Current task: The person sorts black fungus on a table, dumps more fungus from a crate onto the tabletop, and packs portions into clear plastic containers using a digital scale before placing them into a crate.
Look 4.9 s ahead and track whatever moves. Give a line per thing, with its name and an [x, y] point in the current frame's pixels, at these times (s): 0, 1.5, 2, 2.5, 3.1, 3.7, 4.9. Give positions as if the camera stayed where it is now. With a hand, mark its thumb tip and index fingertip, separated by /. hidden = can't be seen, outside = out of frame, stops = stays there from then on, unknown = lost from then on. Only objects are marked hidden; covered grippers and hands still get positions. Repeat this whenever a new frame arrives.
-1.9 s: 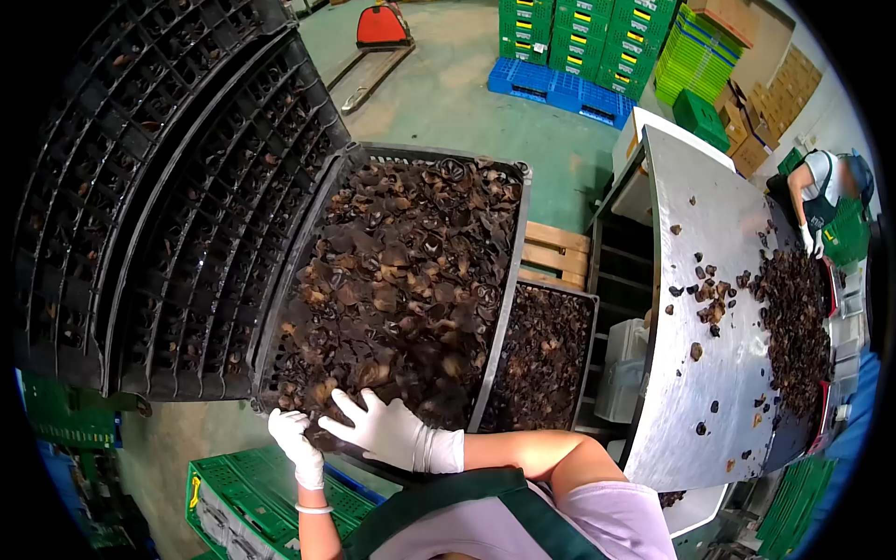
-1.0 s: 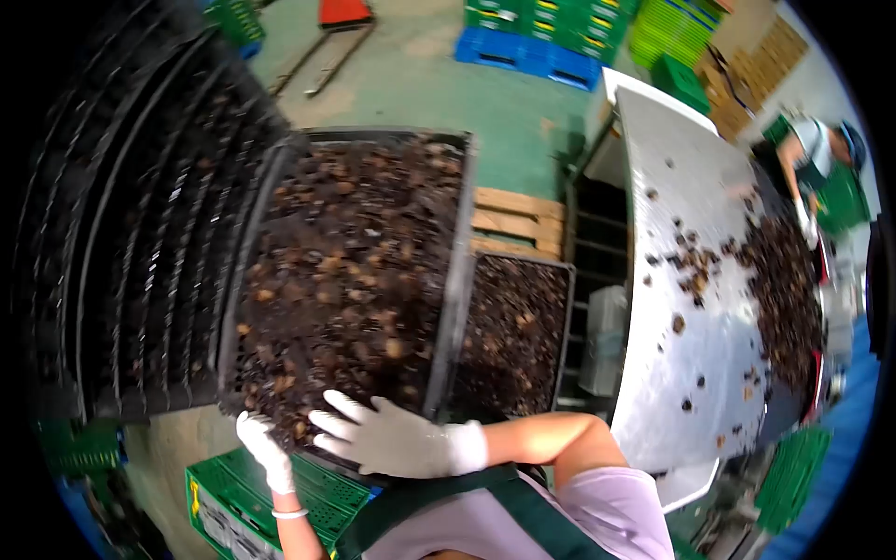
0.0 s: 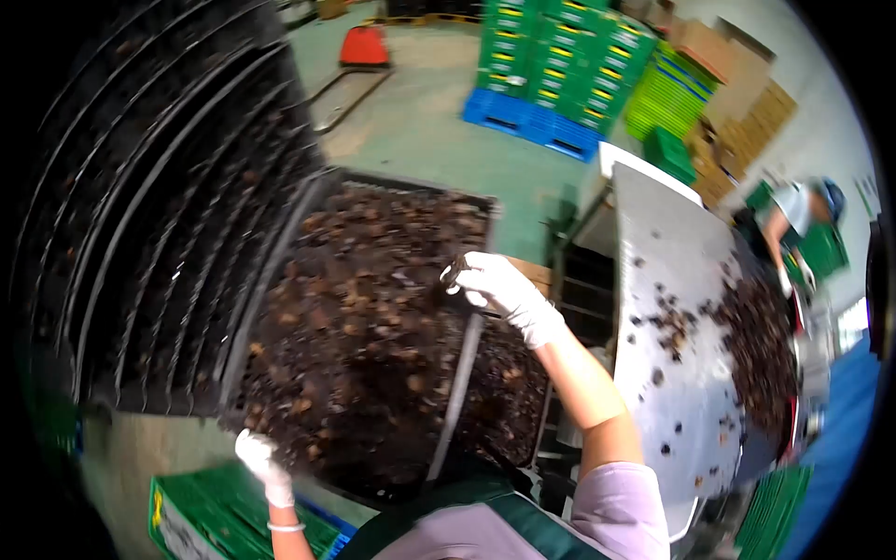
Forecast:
black plastic crate: [364, 333] [417, 322] [396, 299] [451, 318] [453, 419] [486, 422] [667, 461]
left hand: [254, 447]/[268, 449] [365, 494]/[370, 477] [357, 457]/[371, 459] [368, 503]/[378, 511] [337, 545]/[350, 543] [323, 530]/[335, 534] [724, 399]/[719, 415]
right hand: [455, 276]/[450, 281] [504, 146]/[505, 142] [453, 169]/[465, 169] [511, 167]/[513, 161] [549, 271]/[551, 270] [668, 409]/[670, 404] [716, 543]/[714, 542]

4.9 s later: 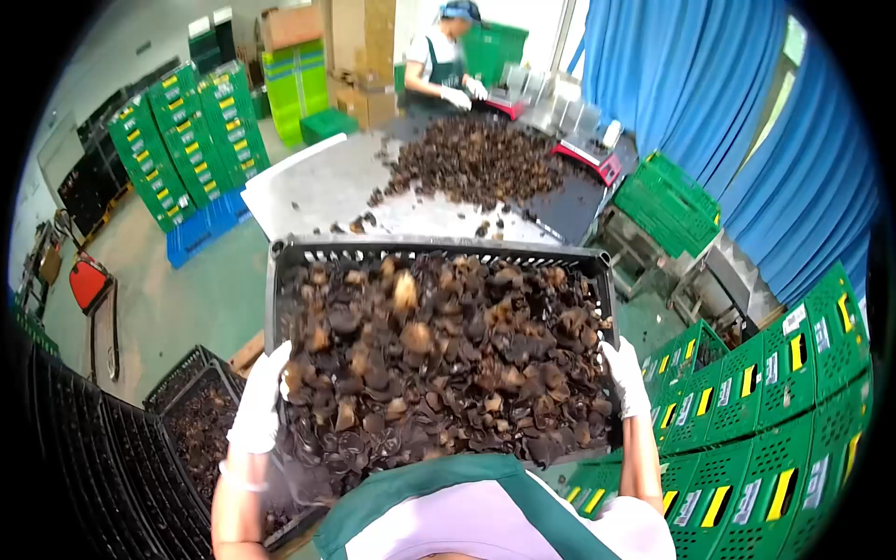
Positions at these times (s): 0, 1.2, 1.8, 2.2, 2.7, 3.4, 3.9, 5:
black plastic crate: [441, 361] [448, 332] [429, 322] [443, 310] [438, 283] [477, 290] [468, 273] [497, 252]
left hand: [287, 340]/[293, 354] [276, 430]/[256, 402] [301, 411]/[269, 386] [280, 367]/[261, 345] [492, 358]/[482, 329] [534, 335]/[536, 326] [490, 323]/[480, 310] [536, 302]/[531, 293]
right hand: [600, 343]/[599, 343] [662, 386]/[633, 359] [662, 379]/[641, 363] [606, 378]/[591, 351] [543, 393]/[544, 373] [585, 505]/[589, 502] [638, 412]/[633, 414] [650, 316]/[648, 321]

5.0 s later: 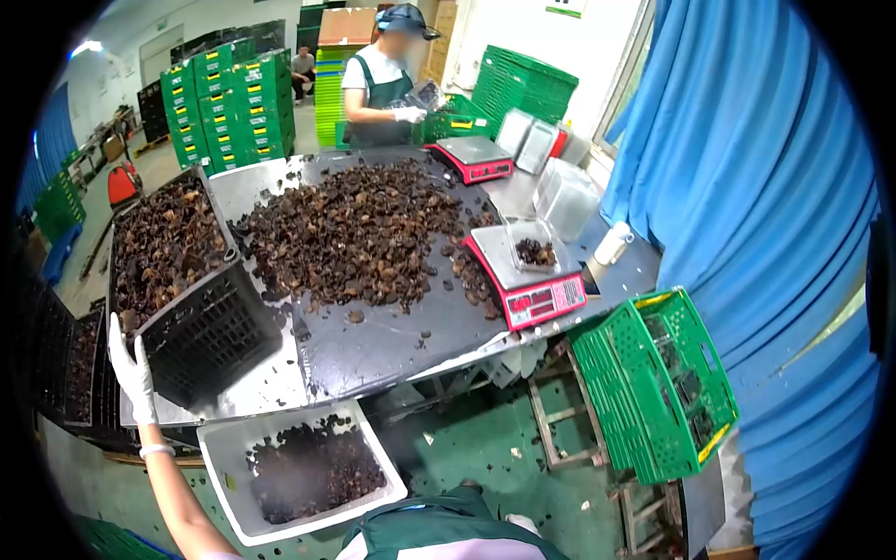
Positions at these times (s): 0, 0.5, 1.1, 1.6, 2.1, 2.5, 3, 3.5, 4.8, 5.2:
black plastic crate: [185, 287] [173, 268] [173, 268] [173, 268] [164, 249] [171, 232] [176, 231] [180, 232] [238, 172] [298, 129]
left hand: [132, 336]/[114, 315] [668, 196]/[615, 164] [718, 355]/[637, 341] [131, 389]/[121, 395] [95, 333]/[91, 347] [92, 373]/[91, 380] [96, 377]/[87, 377] [91, 367]/[91, 361] [116, 245]/[111, 250] [219, 123]/[209, 132]
right hand: [505, 516]/[501, 520] [513, 401]/[508, 403] [489, 377]/[477, 375] [391, 274]/[379, 279] [211, 292]/[214, 277] [207, 280]/[210, 270] [209, 289]/[211, 283] [210, 279]/[210, 284] [266, 238]/[266, 233] [334, 223]/[335, 220]

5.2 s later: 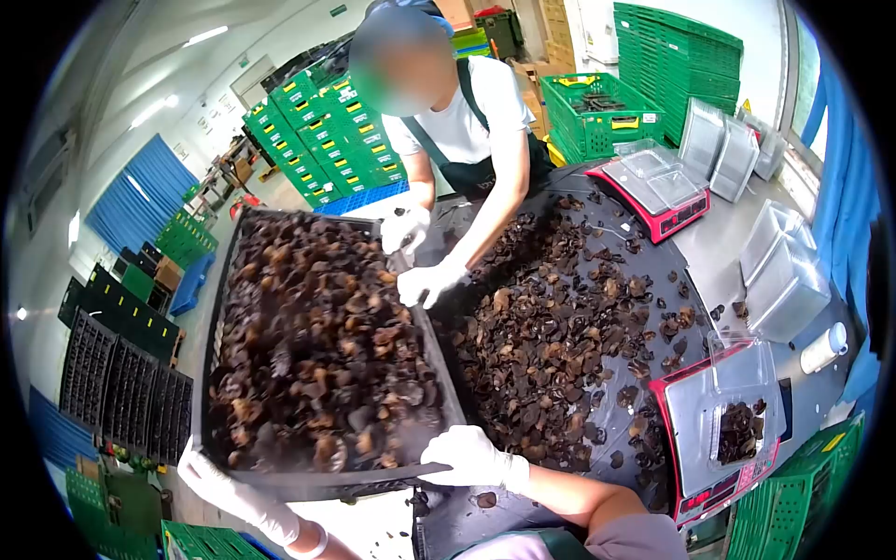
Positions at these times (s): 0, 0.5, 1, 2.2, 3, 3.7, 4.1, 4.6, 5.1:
black plastic crate: [319, 350] [357, 322] [323, 334] [355, 315] [490, 282] [350, 312] [290, 369] [271, 384] [222, 402]
left hand: [191, 451]/[194, 438] [322, 441]/[301, 418] [281, 495]/[251, 483] [301, 462]/[302, 441] [460, 436]/[406, 430] [266, 448]/[267, 435] [233, 470]/[235, 460] [219, 486]/[222, 476] [199, 501]/[194, 491]
right hand: [424, 476]/[428, 463] [426, 474]/[426, 459] [488, 454]/[479, 447] [421, 334]/[394, 321] [610, 321]/[595, 331] [515, 296]/[535, 302] [414, 337]/[439, 339] [345, 390]/[362, 387] [336, 374]/[336, 360]

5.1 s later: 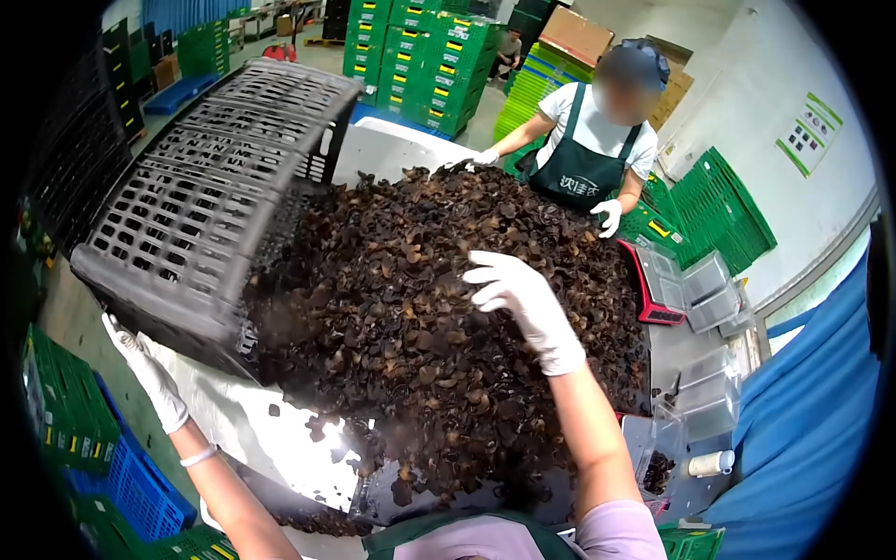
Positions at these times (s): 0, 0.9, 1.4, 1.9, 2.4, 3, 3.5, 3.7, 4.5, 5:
black plastic crate: [217, 217] [316, 281] stops
handful of black fungus: hidden hidden hidden hidden [508, 488] [508, 488] [508, 488] [489, 489] [609, 491] [655, 467]
handful of black fungus: hidden hidden hidden hidden [488, 509] [488, 509] [518, 502] [530, 498] [581, 481] [655, 471]
left hand: [116, 336]/[107, 317] [371, 464]/[369, 451] outside [519, 495]/[524, 475] [509, 529]/[487, 512] [503, 535]/[488, 509] [481, 525]/[483, 507] [482, 521]/[481, 502] [595, 474]/[609, 467] [667, 478]/[676, 462]
right hand: [501, 270]/[478, 256] [598, 483]/[582, 478] [536, 550]/[529, 545] [550, 488]/[557, 461] [548, 511]/[554, 482] [523, 512]/[526, 488] [514, 510]/[507, 495] [497, 507]/[487, 490] [645, 493]/[641, 475] [701, 466]/[687, 458]

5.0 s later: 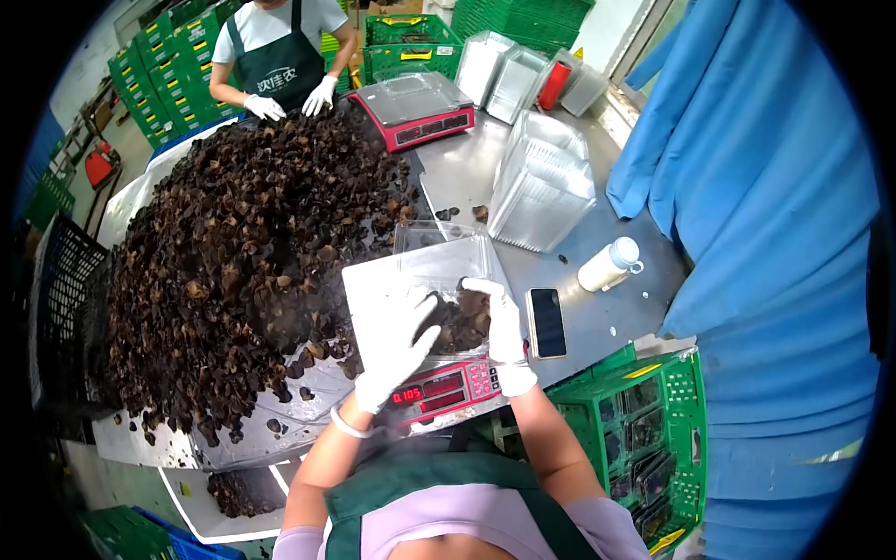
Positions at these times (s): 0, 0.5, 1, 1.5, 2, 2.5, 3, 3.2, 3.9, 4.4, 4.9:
clear plastic clamshell container: [455, 308] [455, 308] [455, 308] [455, 308] [455, 308] [455, 308] [455, 308] [438, 311] [469, 330] [682, 429] hidden
small clump of black fungus: hidden hidden hidden [307, 355] [319, 350] [408, 311] hidden hidden hidden hidden hidden
left hand: [434, 331]/[431, 301] [311, 393]/[300, 376] [316, 415]/[307, 404] [310, 365]/[301, 349] [311, 341]/[326, 325] [404, 325]/[403, 296] [350, 357]/[349, 338] [382, 351]/[385, 334] [416, 370]/[414, 362] [525, 460]/[539, 451] [472, 420]/[486, 409]
right hand: [497, 290]/[469, 285] [550, 303]/[529, 298] [408, 347]/[412, 340] [428, 340]/[426, 322] [527, 362]/[530, 352] [538, 357]/[543, 345] [505, 274]/[503, 258] [504, 262]/[500, 245] [501, 357]/[498, 357] [716, 434]/[713, 433] [573, 199]/[585, 176]

